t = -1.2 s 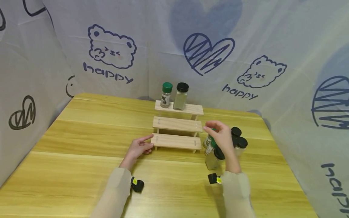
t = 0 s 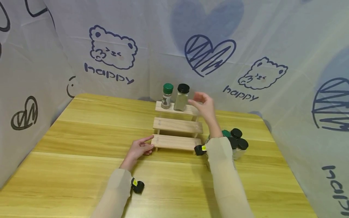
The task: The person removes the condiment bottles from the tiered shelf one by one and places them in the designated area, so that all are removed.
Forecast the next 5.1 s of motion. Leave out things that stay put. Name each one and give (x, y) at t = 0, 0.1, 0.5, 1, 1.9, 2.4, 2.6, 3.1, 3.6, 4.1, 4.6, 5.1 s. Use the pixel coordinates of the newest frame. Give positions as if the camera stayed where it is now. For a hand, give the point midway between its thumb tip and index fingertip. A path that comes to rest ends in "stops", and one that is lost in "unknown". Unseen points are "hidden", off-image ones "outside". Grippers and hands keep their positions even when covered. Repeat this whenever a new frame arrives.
square spice jar with black lid: (182, 97) (182, 97) (182, 97) (181, 97) (186, 98) (193, 109) (195, 115) (204, 127) (212, 142) (222, 157) (234, 168) (238, 168)
right hand: (190, 98) (189, 96) (186, 93) (183, 94) (187, 94) (195, 105) (198, 110) (208, 121) (216, 137) (226, 151) (238, 161) (240, 160)

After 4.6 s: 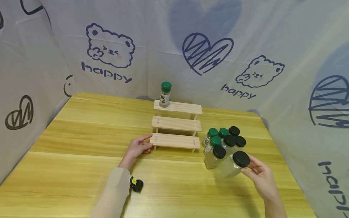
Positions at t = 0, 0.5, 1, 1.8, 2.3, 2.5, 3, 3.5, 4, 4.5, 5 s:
square spice jar with black lid: (233, 164) (237, 165) (232, 160) (230, 160) stops
right hand: (237, 159) (238, 157) (233, 154) (228, 152) (229, 153) (232, 153) (236, 147) (225, 138) (211, 132) (196, 120) (186, 107)

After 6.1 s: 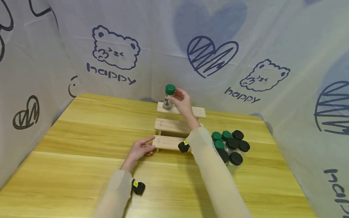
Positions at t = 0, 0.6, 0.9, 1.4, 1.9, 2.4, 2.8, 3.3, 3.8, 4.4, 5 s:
labeled spice shaker with green cap: (169, 97) (169, 97) (171, 95) (175, 97) (180, 105) (184, 115) (189, 123) (196, 136) (207, 148) (227, 158) (251, 164)
right hand: (170, 93) (168, 93) (170, 92) (175, 93) (179, 101) (183, 112) (188, 120) (195, 131) (206, 143) (228, 154) (251, 161)

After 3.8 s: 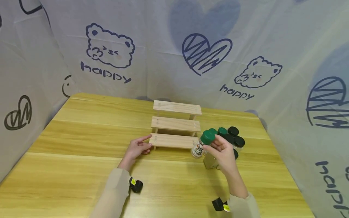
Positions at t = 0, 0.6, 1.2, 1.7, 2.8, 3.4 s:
labeled spice shaker with green cap: (203, 144) (223, 154) (246, 160) (251, 157) (241, 158) (240, 157)
right hand: (202, 139) (224, 151) (246, 156) (249, 153) (237, 155) (239, 152)

